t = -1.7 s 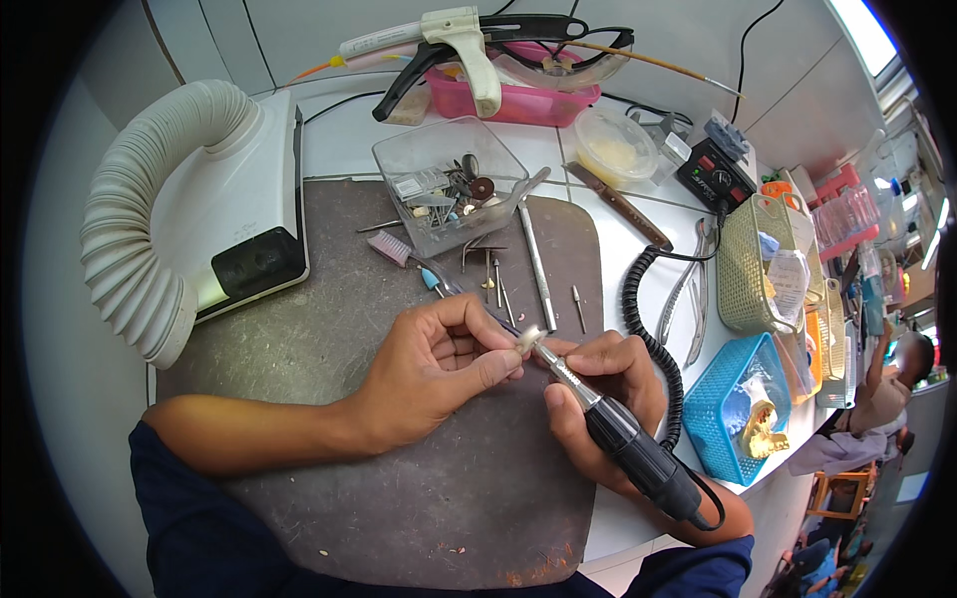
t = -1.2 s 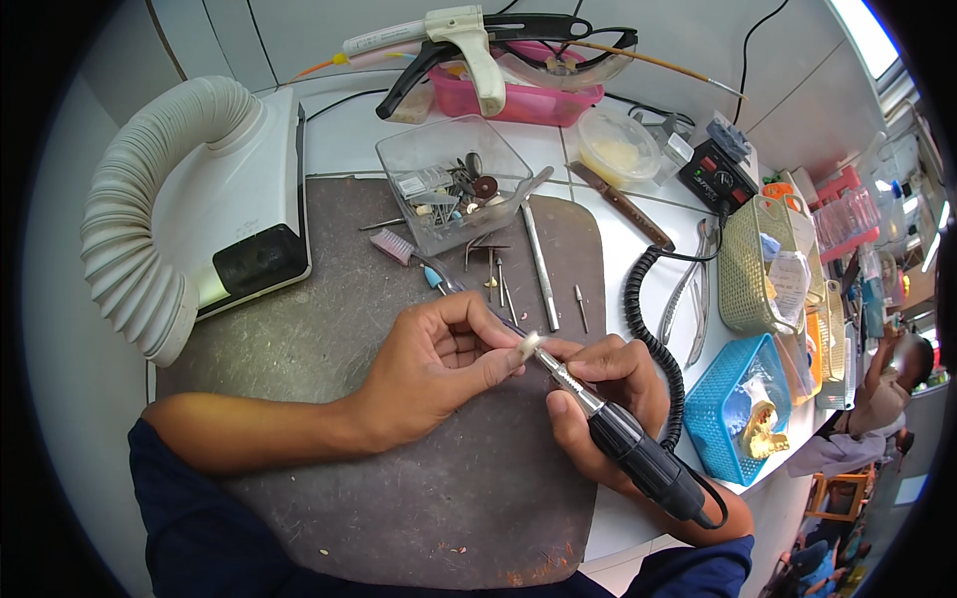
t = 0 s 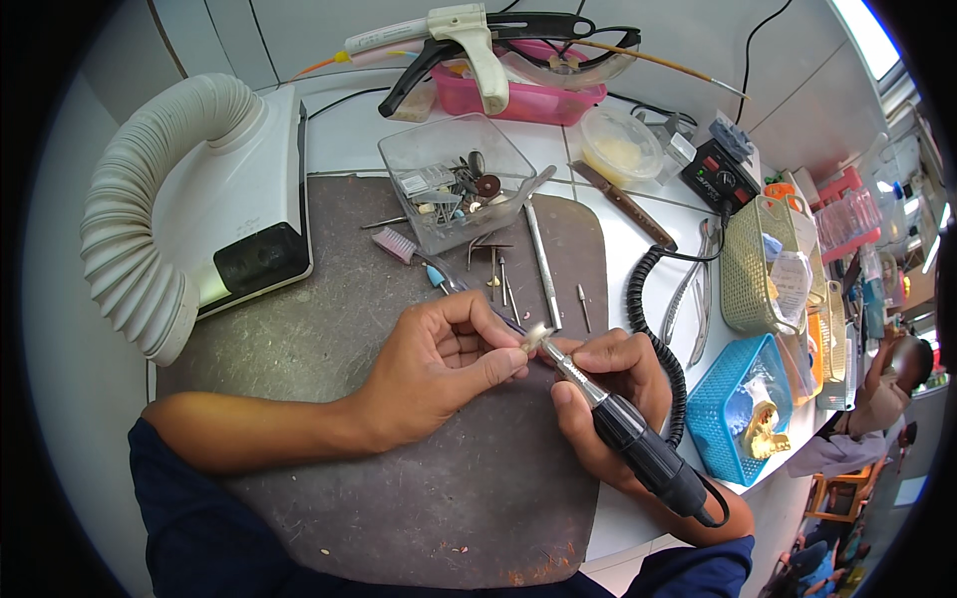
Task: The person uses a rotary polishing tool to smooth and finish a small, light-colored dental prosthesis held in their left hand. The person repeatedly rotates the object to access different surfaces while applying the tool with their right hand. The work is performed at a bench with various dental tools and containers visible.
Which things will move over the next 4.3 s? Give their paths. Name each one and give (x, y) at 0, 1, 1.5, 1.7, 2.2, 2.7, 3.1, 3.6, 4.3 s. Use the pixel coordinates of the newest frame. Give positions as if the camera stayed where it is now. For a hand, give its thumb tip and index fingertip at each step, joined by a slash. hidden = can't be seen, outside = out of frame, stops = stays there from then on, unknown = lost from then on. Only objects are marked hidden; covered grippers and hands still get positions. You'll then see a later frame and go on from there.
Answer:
black and silver rotary polishing handpiece: (627, 434) (631, 442) (638, 430) (636, 435) (610, 471) (607, 472) (614, 462) (632, 446) (627, 460)
left hand: (517, 358)/(508, 346) (515, 359)/(507, 344) (513, 353)/(516, 332) (514, 354)/(513, 333) (514, 359)/(512, 340) (512, 364)/(526, 343) (516, 364)/(533, 343) (515, 362)/(524, 344) (516, 366)/(523, 344)
right hand: (555, 390)/(585, 363) (552, 401)/(588, 370) (562, 394)/(601, 360) (559, 401)/(599, 366) (527, 437)/(567, 403) (535, 438)/(565, 398) (542, 427)/(572, 387) (553, 407)/(593, 373) (548, 423)/(592, 389)

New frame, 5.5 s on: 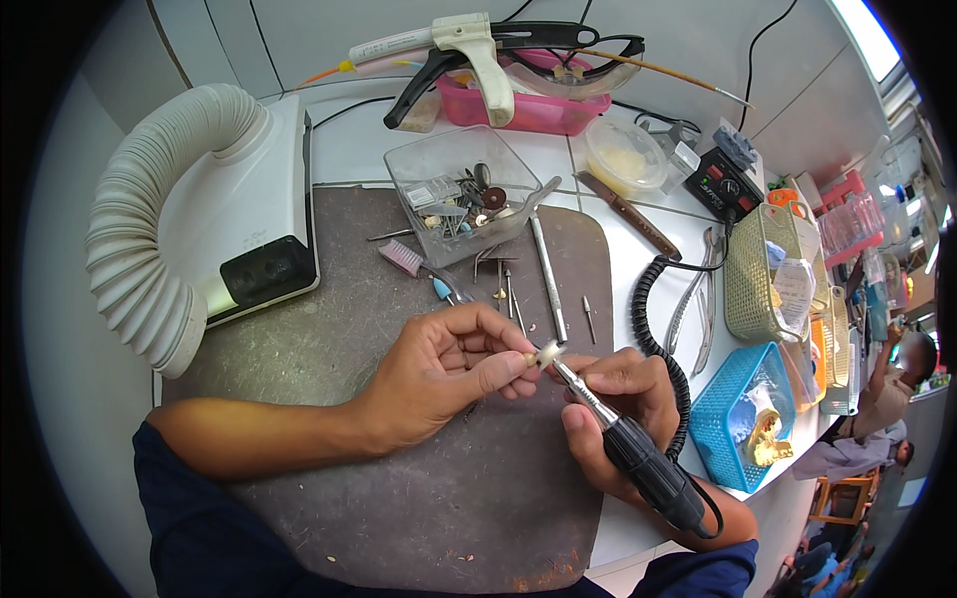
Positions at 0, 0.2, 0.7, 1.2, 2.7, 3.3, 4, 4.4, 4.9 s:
black and silver rotary polishing handpiece: (632, 450) (632, 447) (626, 449) (637, 443) (598, 460) stops
small tooth-colored dental crown: (531, 359) (532, 359) (532, 357) (537, 356) (507, 369) (507, 375) stops
left hand: (519, 363)/(522, 351) (521, 362)/(524, 347) (520, 359)/(511, 353) (527, 356)/(531, 345) (505, 370)/(503, 365) stops
right hand: (558, 412)/(598, 382) (559, 408)/(596, 379) (553, 407)/(590, 381) (567, 402)/(601, 369) (541, 412)/(568, 398) (538, 417)/(565, 400) (537, 420)/(561, 401) stops

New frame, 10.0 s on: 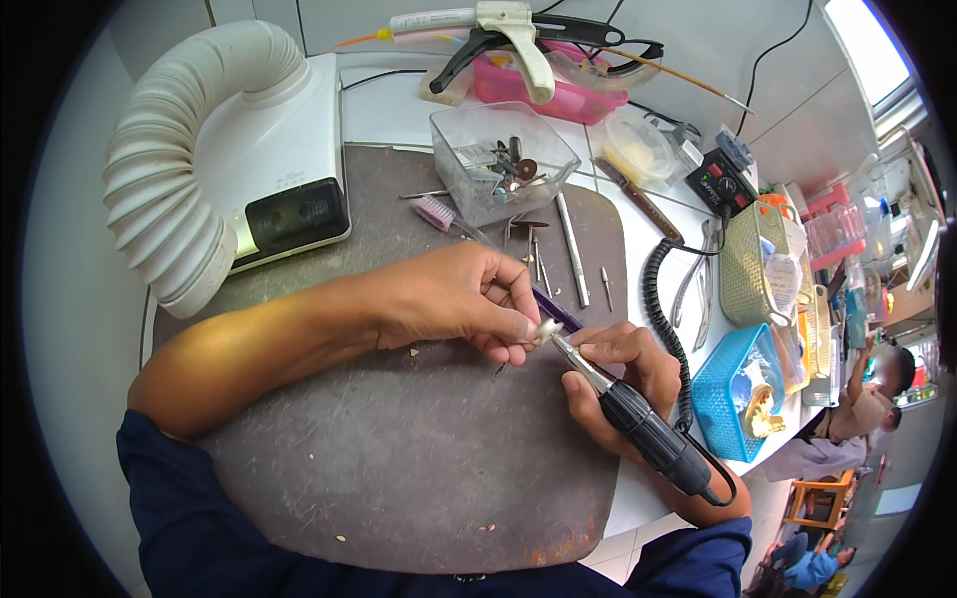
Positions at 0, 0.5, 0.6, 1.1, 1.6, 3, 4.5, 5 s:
black and silver rotary polishing handpiece: (631, 414) (632, 413) (635, 411) (641, 399) (637, 371) (640, 389) stops
small tooth-colored dental crown: (537, 336) (536, 337) (537, 337) (539, 339) (545, 334) (552, 368) (548, 358) (554, 364)
left hand: (539, 335)/(528, 329) (544, 334)/(529, 325) (543, 334)/(529, 325) (540, 334)/(528, 328) (545, 329)/(537, 317) (541, 381)/(545, 357) (536, 360)/(548, 345) (542, 377)/(554, 359)
right hand: (569, 380)/(594, 356) (570, 380)/(595, 356) (569, 376)/(595, 352) (578, 363)/(600, 342) (575, 336)/(591, 305) (568, 365)/(578, 332) stops

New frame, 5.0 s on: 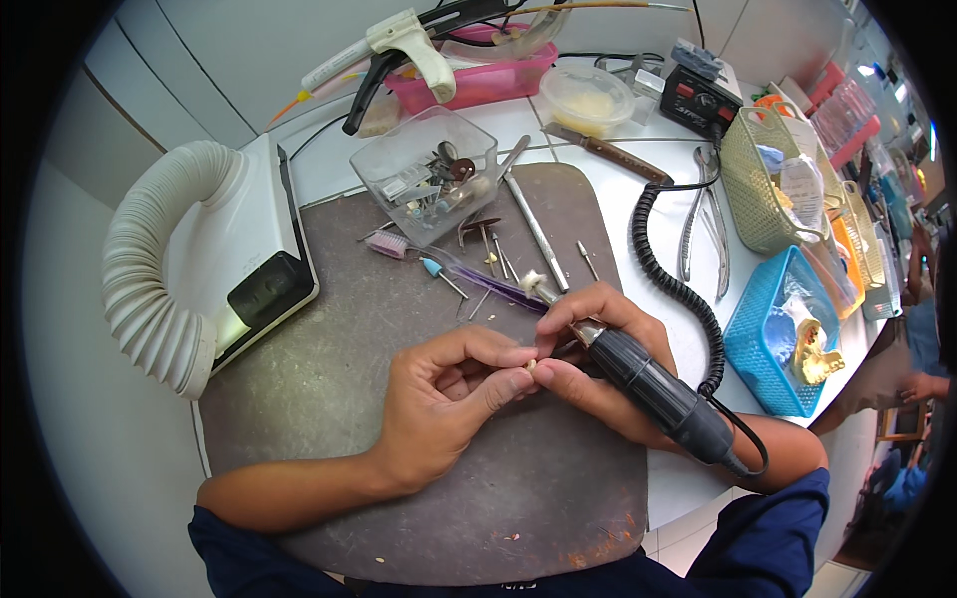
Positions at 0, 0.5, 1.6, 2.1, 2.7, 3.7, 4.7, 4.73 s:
black and silver rotary polishing handpiece: (634, 374) (661, 361) (653, 401) (672, 344) (668, 341) (653, 393) (641, 404) (643, 403)
small tooth-colored dental crown: (531, 365) (527, 354) (517, 327) (492, 323) (480, 314) (520, 327) stops
left hand: (522, 381)/(531, 360) (519, 364)/(524, 345) (504, 339)/(504, 331) (480, 307)/(487, 292) (466, 313)/(473, 303) (507, 333)/(505, 318) (516, 333)/(511, 321) (515, 333)/(511, 320)
right hand: (543, 367)/(548, 327) (576, 326)/(571, 305) (569, 368)/(592, 330) (587, 313)/(601, 293) (578, 304)/(592, 289) (567, 362)/(585, 325) (558, 375)/(578, 339) (558, 375)/(579, 338)

